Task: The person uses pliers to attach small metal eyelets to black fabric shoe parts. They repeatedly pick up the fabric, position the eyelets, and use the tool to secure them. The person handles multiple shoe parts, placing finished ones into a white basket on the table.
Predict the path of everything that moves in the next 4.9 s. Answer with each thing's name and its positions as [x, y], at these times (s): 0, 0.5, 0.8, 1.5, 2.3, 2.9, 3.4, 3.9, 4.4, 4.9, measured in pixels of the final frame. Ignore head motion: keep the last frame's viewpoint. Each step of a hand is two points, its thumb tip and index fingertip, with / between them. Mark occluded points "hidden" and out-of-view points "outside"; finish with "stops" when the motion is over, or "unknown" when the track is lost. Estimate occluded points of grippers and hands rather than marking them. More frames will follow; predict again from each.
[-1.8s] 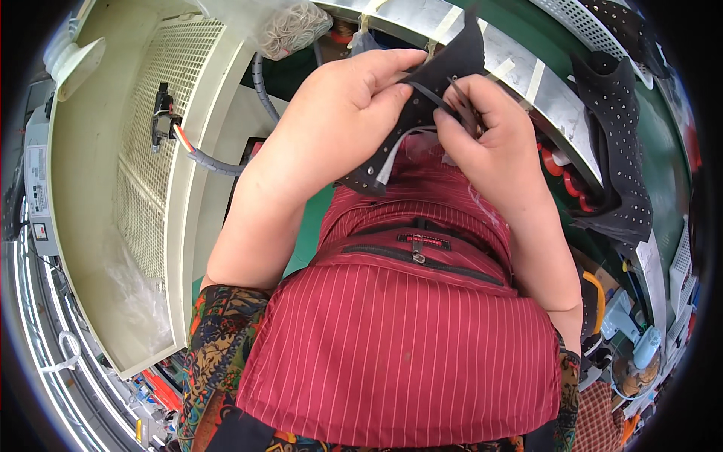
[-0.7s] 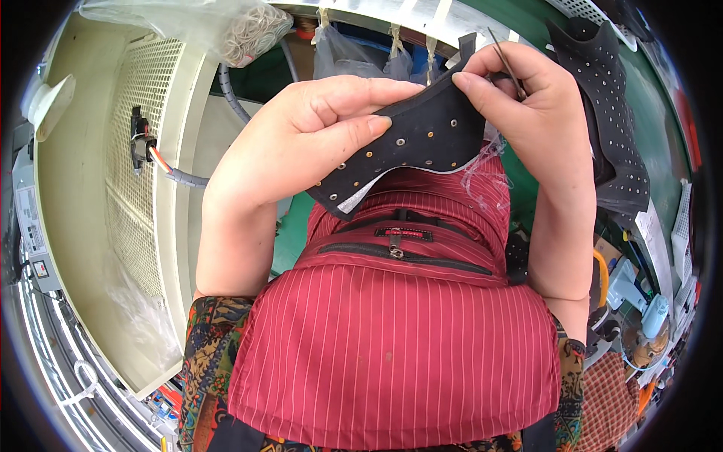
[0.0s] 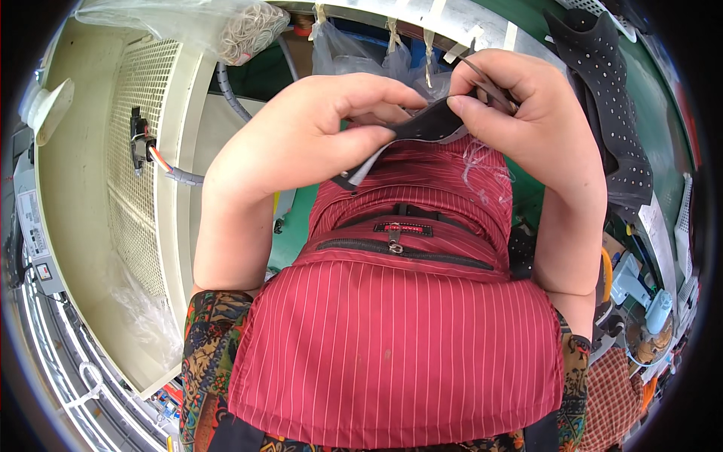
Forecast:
black studded shoe upper: [418, 124] [417, 118] [431, 130] [438, 137] [417, 106] [430, 125] [444, 115] [421, 139] [424, 160] [380, 118]
small metal thread snips: [491, 85] [486, 91] [524, 89] [503, 72] [466, 122] [482, 101] [505, 181] [516, 272] [522, 267] [557, 186]
narrow black tape strip: [424, 113] [432, 114] [466, 89] [458, 90] [432, 79] [454, 86] hidden hidden hidden hidden
left hand: [385, 136]/[406, 106] [426, 128]/[434, 116] [427, 108]/[443, 91] [439, 113]/[451, 92] [414, 84]/[408, 80] [437, 99]/[436, 98] [435, 128]/[435, 112] [367, 106]/[382, 91] [359, 136]/[377, 119] [335, 71]/[334, 68]
right hand: [462, 104]/[467, 98] [460, 114]/[464, 108] [493, 101]/[488, 70] [477, 89]/[481, 84] [470, 144]/[465, 135] [471, 118]/[482, 92] [463, 125]/[474, 110] [491, 240]/[489, 212] [486, 240]/[489, 214] [541, 174]/[543, 166]

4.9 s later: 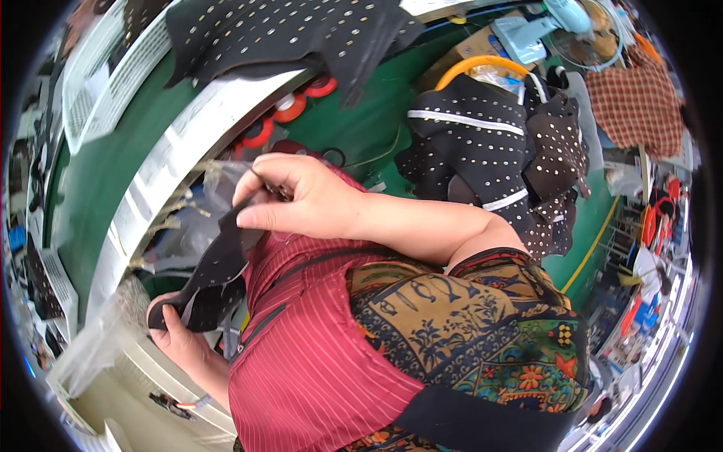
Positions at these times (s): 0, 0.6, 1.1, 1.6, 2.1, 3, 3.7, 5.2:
black studded shoe upper: [220, 266] [224, 265] [236, 254] [271, 32] [285, 28] stops
small metal thread snips: [275, 190] [253, 206] [236, 220] hidden hidden hidden hidden hidden
narrow black tape strip: hidden hidden hidden hidden hidden hidden [207, 229] [171, 391]
left hand: [164, 304]/[165, 297] [213, 260]/[208, 255] [229, 276]/[221, 259] unknown
right hand: [245, 221]/[246, 207] [245, 257]/[240, 239] [224, 245]/[221, 230] outside [429, 36]/[417, 42] [343, 181]/[327, 165] [305, 202]/[303, 203] [248, 252]/[243, 245]

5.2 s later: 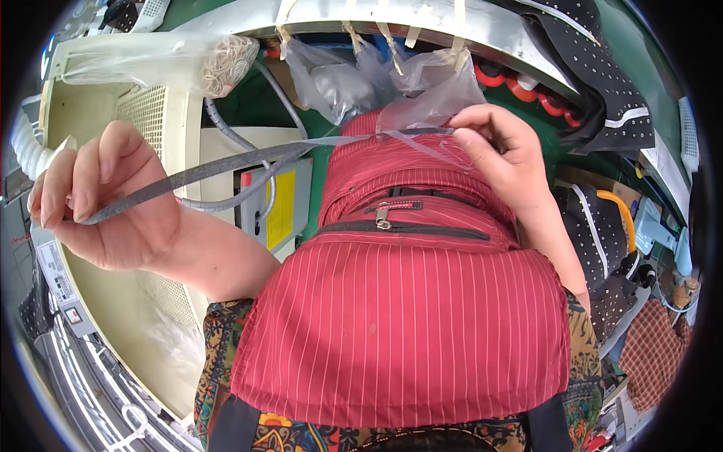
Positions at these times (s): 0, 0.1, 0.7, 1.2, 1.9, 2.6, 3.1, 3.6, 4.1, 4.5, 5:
small metal thread snips: hidden hidden hidden hidden [509, 119] [498, 105] [508, 119] [473, 123] [460, 130] [437, 134] [516, 165]
narrow black tape strip: [260, 155] [250, 159] [252, 143] [256, 136] [458, 142] [452, 162] [470, 164] [430, 157] [409, 156] [440, 165] [477, 178]
clear tape backing film: [420, 147] [395, 139] [510, 143] [485, 155] hidden hidden hidden hidden hidden hidden hidden
left hand: [46, 227]/[40, 221] [44, 228]/[41, 226] [25, 233]/[29, 229] [21, 241]/[27, 239] [443, 128]/[461, 119] [462, 119]/[470, 107] [469, 125]/[478, 112] [281, 85]/[262, 50] [145, 192]/[136, 200] [127, 195]/[125, 189] [182, 136]/[167, 123]
right hand: [459, 138]/[457, 129] [424, 164]/[423, 153] [546, 150]/[545, 157] [525, 159]/[530, 157] [470, 129]/[439, 88] [460, 121]/[452, 113] [474, 129]/[461, 117] [448, 134]/[442, 133] [437, 138]/[434, 135] [411, 135]/[413, 136] [501, 149]/[495, 149]

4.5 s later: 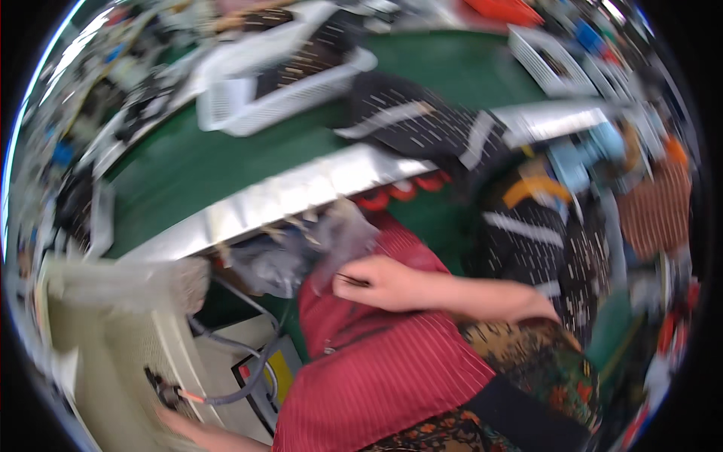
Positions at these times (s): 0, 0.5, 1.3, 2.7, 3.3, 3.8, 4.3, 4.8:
black studded shoe upper: [525, 246] [525, 246] [518, 256] [394, 279] [285, 304] [265, 265] [194, 312] [225, 306]
small metal thread snips: [355, 280] [419, 257] hidden [472, 295] [372, 265] [401, 248] [569, 187] [638, 194]
narrow black tape strip: [371, 295] [399, 286] hidden hidden hidden hidden [530, 174] [527, 199]
left hand: [151, 404]/[145, 399] [185, 350]/[166, 341] [132, 333]/[117, 328] [333, 293]/[338, 278] [166, 311]/[168, 299] [186, 290]/[192, 277] [121, 353]/[116, 353] [125, 301]/[109, 250]
right hand: [339, 293]/[342, 289] [402, 257]/[399, 259] [553, 237]/[551, 238] [442, 276]/[447, 272] [352, 279]/[352, 276] [380, 256]/[380, 259] [598, 154]/[591, 158] [634, 181]/[623, 181]

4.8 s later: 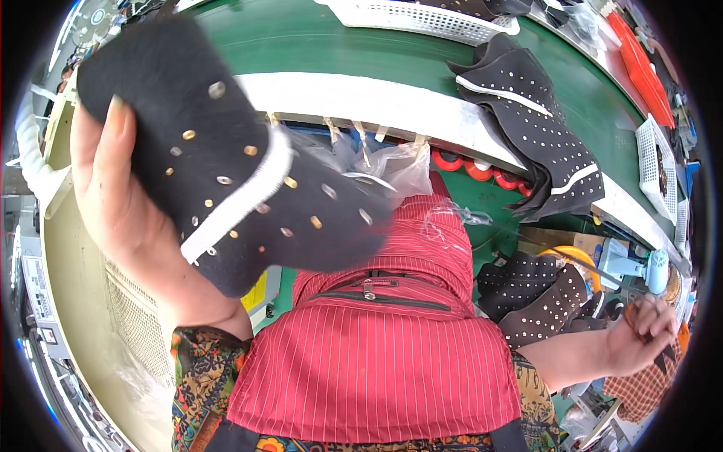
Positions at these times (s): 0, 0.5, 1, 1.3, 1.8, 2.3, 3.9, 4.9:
black studded shoe upper: [226, 175] [376, 102] [383, 106] [383, 106] [383, 106] [383, 106] [381, 110] [390, 132]
small metal thread snips: [661, 353] [653, 301] [497, 205] [472, 192] [467, 193] [505, 244] [431, 131] hidden
narrow black tape strip: [587, 269] [574, 252] [539, 222] [513, 203] [463, 170] [393, 152] hidden hidden
left hand: [110, 116]/[129, 50] [315, 42]/[320, 43] [333, 40]/[333, 14] [374, 75]/[372, 67] [444, 180]/[452, 167] [283, 71]/[294, 72] [373, 108]/[366, 82] [385, 138]/[385, 104]
right hand: [667, 339]/[662, 330] [645, 283]/[641, 269] [468, 195]/[463, 186] [447, 182]/[444, 175] [448, 183]/[436, 185] [479, 231]/[482, 223] [433, 138]/[437, 127] [615, 265]/[614, 260]

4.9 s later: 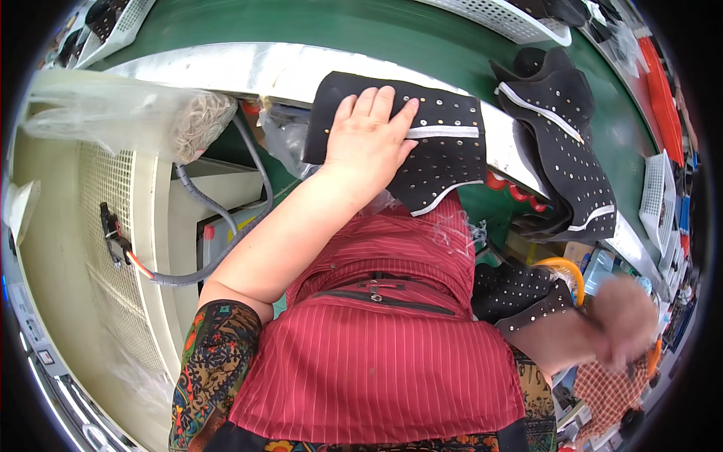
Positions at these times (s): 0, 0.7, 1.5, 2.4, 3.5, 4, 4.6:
black studded shoe upper: [420, 141] [374, 128] [371, 130] [389, 124] [393, 126] [396, 126] [422, 141]
small metal thread snips: hidden [384, 51] [365, 61] [455, 88] [453, 95] [441, 87] [435, 86]
narrow black tape strip: hidden [371, 95] [374, 145] [390, 88] [394, 89] [399, 91] [373, 87]
left hand: [410, 142]/[417, 102] [346, 120]/[349, 102] [343, 120]/[340, 101] [340, 119]/[347, 89] [340, 124]/[370, 88] [345, 121]/[382, 89] [401, 129]/[409, 106]
right hand: [610, 355]/[611, 352] [360, 65]/[363, 71] [358, 74]/[365, 81] [431, 92]/[441, 101] [427, 96]/[439, 102] [425, 93]/[438, 98] [425, 93]/[439, 96]

